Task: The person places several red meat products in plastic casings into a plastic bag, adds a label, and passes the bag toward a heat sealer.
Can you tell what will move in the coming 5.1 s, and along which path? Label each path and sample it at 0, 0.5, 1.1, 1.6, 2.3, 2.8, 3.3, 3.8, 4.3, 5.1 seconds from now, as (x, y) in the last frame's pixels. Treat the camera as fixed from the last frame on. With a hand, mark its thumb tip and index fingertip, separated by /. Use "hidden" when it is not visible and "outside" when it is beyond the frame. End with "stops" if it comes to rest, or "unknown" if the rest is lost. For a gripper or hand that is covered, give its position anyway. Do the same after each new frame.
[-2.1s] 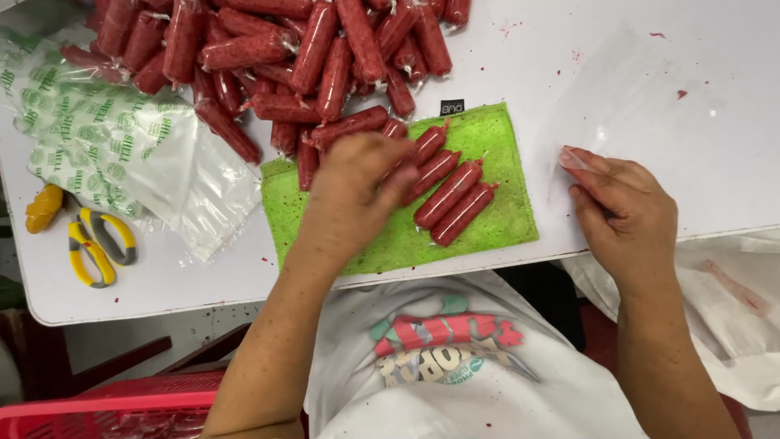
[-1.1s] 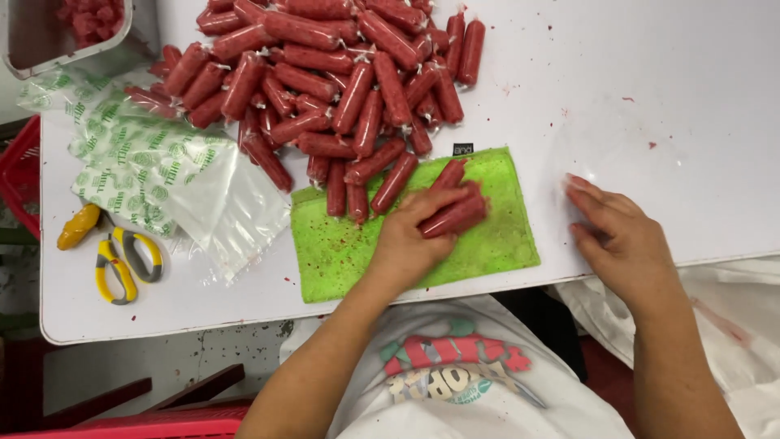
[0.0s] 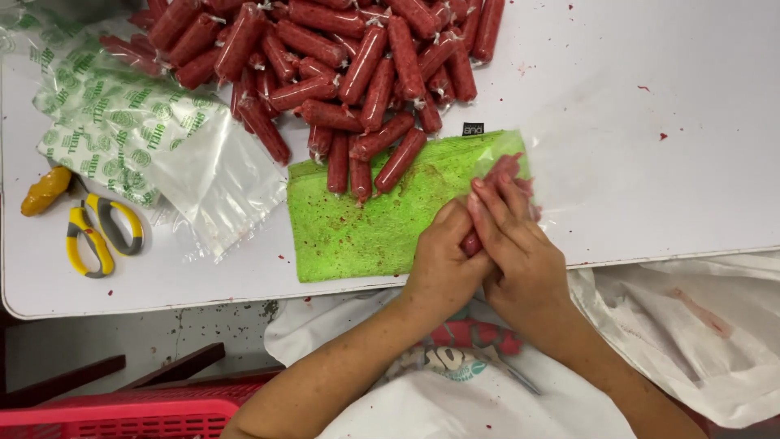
bunch of four red sausages: (497, 201) (506, 189) (486, 184) (477, 180) (467, 186) (463, 194) (467, 194) (478, 190) (470, 186) (484, 177)
clear plastic bag: (524, 177) (492, 193) (468, 182) (462, 185) (451, 191) (446, 202) (447, 202) (455, 198) (449, 199) (470, 192)
red sausage in casing: (383, 137) (383, 137) (383, 137) (383, 137) (383, 137) (368, 147) (348, 279) (402, 213) (441, 202) (483, 179)
left hand: (501, 239)/(494, 213) (467, 257)/(477, 174) (466, 193)/(469, 165) (442, 208)/(465, 185) (351, 189)/(358, 170) (398, 176)/(387, 150) (356, 279)/(344, 229) (400, 223)/(373, 217) (402, 242)/(398, 231) (432, 207)/(413, 176)
right hand: (486, 238)/(468, 199) (455, 274)/(429, 249) (512, 187)/(512, 156) (513, 163)/(503, 147) (495, 180)/(498, 161) (492, 189)/(492, 169) (494, 183)/(498, 159) (526, 178)/(498, 132) (586, 102)/(513, 77) (499, 228)/(497, 179)

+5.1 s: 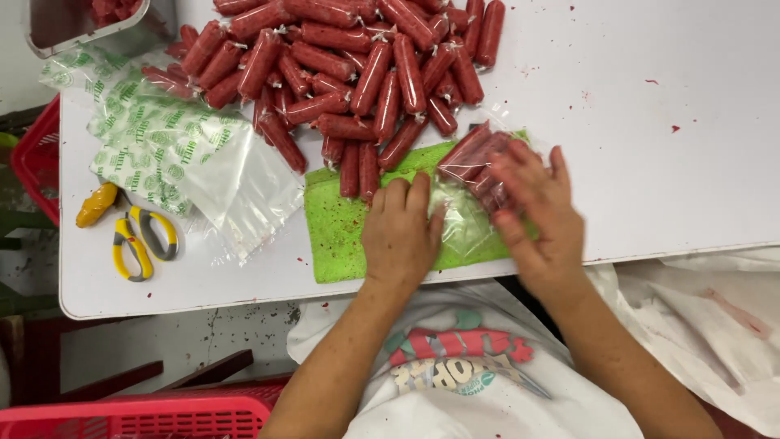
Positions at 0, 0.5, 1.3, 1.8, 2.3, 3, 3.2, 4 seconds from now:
bunch of four red sausages: (484, 168) (491, 174) (508, 189) (485, 176) (483, 196) (482, 198) (480, 200) (489, 207)
clear plastic bag: (475, 185) (480, 191) (505, 207) (483, 196) (480, 214) (472, 217) (469, 215) (465, 213)
red sausage in casing: (484, 171) (492, 174) (507, 189) (485, 170) (491, 181) (488, 196) (482, 201) (486, 205)
left hand: (442, 204)/(423, 174) (337, 242)/(306, 221) (466, 257)/(449, 252) (447, 274)/(447, 280) (503, 228)/(505, 215) (435, 272)/(395, 221) (465, 258)/(405, 193) (441, 242)/(376, 173)
right hand: (500, 216)/(496, 170) (510, 237)/(508, 202) (508, 253)/(488, 239) (461, 208)/(444, 205) (527, 264)/(520, 270) (492, 133)/(462, 123) (499, 198)/(473, 158) (506, 258)/(503, 178)

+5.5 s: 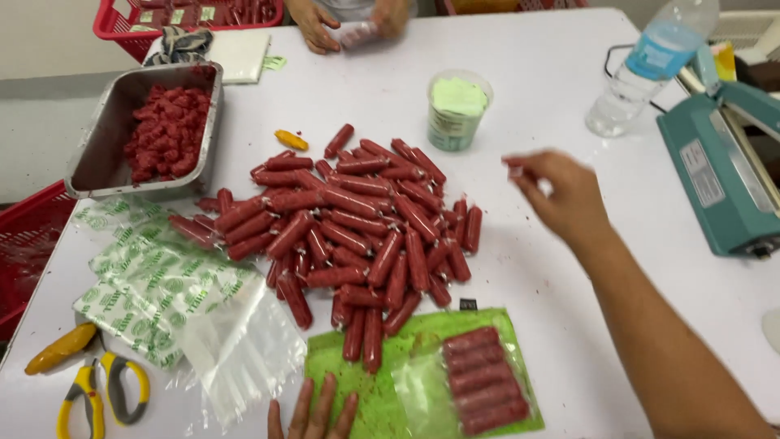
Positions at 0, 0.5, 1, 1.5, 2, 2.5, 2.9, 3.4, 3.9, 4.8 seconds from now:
bunch of four red sausages: (484, 379) (484, 379) (484, 379) (484, 379) (485, 374) (481, 372) (484, 371) (490, 372) (488, 373) (486, 406)
clear plastic bag: (463, 385) (463, 385) (463, 385) (463, 385) (468, 376) (462, 375) (464, 375) (478, 374) (470, 375) (482, 382)
red sausage in casing: (481, 378) (481, 378) (481, 378) (481, 378) (490, 374) (481, 374) (484, 373) (508, 375) (490, 377) (487, 409)
pale green paper label: hidden (440, 88) (442, 125) (403, 359) (464, 380) (439, 361) (438, 360) (493, 374) (498, 378) hidden
right hand: (512, 180)/(503, 166) (463, 104)/(470, 86) (476, 132)/(480, 129) (480, 384)/(477, 344) (502, 426)/(481, 329) (503, 423)/(482, 331) (502, 423)/(482, 330) (498, 425)/(479, 330) (445, 335)/(434, 325) (524, 368)/(537, 333)

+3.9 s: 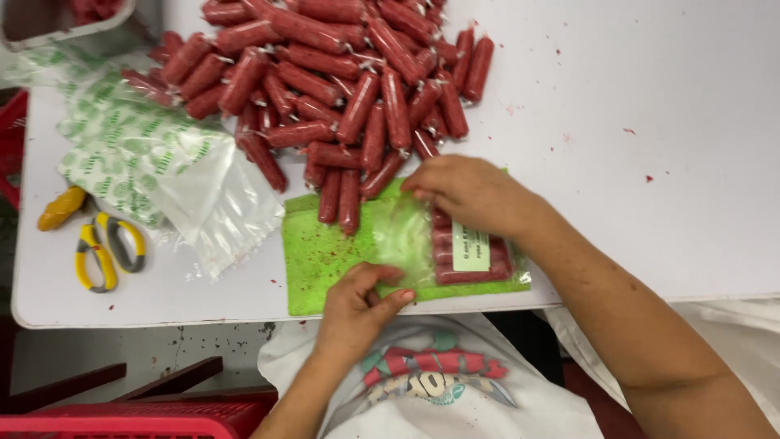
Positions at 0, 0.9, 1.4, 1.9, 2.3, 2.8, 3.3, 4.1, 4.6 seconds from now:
bunch of four red sausages: (470, 240) (450, 269) (441, 278) (600, 159) outside hidden hidden outside outside
clear plastic bag: (448, 241) (446, 245) (444, 275) (608, 155) outside hidden hidden outside outside
red sausage in casing: (470, 244) (449, 271) (520, 218) (602, 156) outside hidden hidden outside outside
pale green paper label: (470, 244) hidden hidden (611, 173) outside hidden hidden outside outside
clear plastic bag: hidden hidden hidden hidden hidden (196, 200) (216, 206) (512, 255) (553, 195)
left hand: (405, 284)/(399, 277) (397, 249)/(367, 197) (437, 289)/(448, 249) (425, 256)/(424, 210) (428, 253)/(437, 229) (418, 250)/(428, 221) (224, 232)/(212, 218) (468, 315)/(477, 302) (361, 105)/(362, 77)
right hand: (415, 198)/(406, 188) (501, 233)/(524, 195) (462, 300)/(487, 207) (617, 155)/(723, 64) outside unknown

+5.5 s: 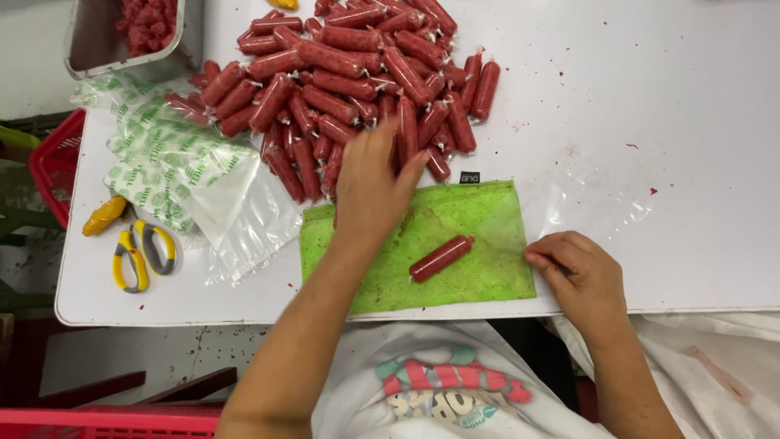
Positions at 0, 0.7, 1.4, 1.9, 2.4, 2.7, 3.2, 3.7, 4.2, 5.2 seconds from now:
clear plastic bag: (567, 213) (557, 204) (557, 202) (560, 201) (567, 196) (571, 200) (576, 202) (460, 214) (468, 206) (422, 217)
red sausage in casing: (440, 259) (440, 259) (440, 259) (440, 259) (440, 259) (440, 259) (446, 289) (454, 330) hidden hidden
red sausage in casing: hidden (434, 245) (434, 245) (434, 245) (434, 245) (434, 245) (439, 280) (445, 317) (402, 297) hidden
red sausage in casing: hidden hidden (418, 46) (434, 234) (427, 242) (427, 242) (434, 264) (443, 293) (392, 275) hidden
red sausage in casing: hidden hidden hidden (457, 119) (460, 96) (479, 134) (427, 221) (410, 302) hidden hidden
left hand: (430, 158)/(403, 124) (401, 166)/(392, 130) (412, 82)/(415, 82) (434, 256)/(446, 234) (470, 129)/(467, 107) (484, 152)/(492, 121) (440, 249)/(460, 223) (424, 345)/(464, 267) (417, 311)/(407, 244) (399, 288)/(404, 213)
right hand: (526, 256)/(527, 253) (529, 258)/(514, 250) (540, 266)/(517, 249) (537, 257)/(518, 245) (534, 255)/(517, 243) (537, 257)/(514, 247) (544, 275)/(529, 238) (454, 213)/(430, 259) (461, 255)/(433, 215) (438, 246)/(419, 208)

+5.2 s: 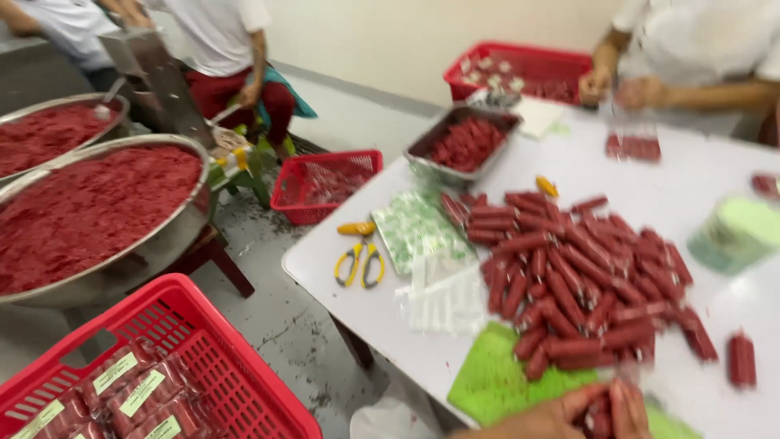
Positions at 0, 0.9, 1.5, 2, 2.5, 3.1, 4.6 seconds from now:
clear plastic bag: (640, 396) (631, 408) (623, 404) (617, 397) (617, 397) (623, 408) (632, 419)
red sausage in casing: hidden (645, 438) outside (644, 433) (644, 433) outside outside
red sausage in casing: hidden (635, 425) (639, 433) (634, 415) (634, 415) (633, 432) outside
red sausage in casing: hidden (634, 407) (640, 404) (630, 391) (630, 391) (632, 404) (631, 402)
red sausage in casing: (741, 361) (741, 361) (741, 361) (762, 357) (515, 380) (624, 404) (667, 415)
left hand: (593, 435)/(618, 383) outside/(615, 418) outside/(625, 426) (556, 375)/(571, 352) (489, 403)/(496, 379) (582, 429)/(597, 413) (551, 411)/(568, 425)
right hand: (611, 432)/(615, 388) outside outside/(651, 421) (747, 360)/(761, 343) (701, 425)/(682, 373) (652, 432)/(656, 386) (725, 408)/(696, 365)

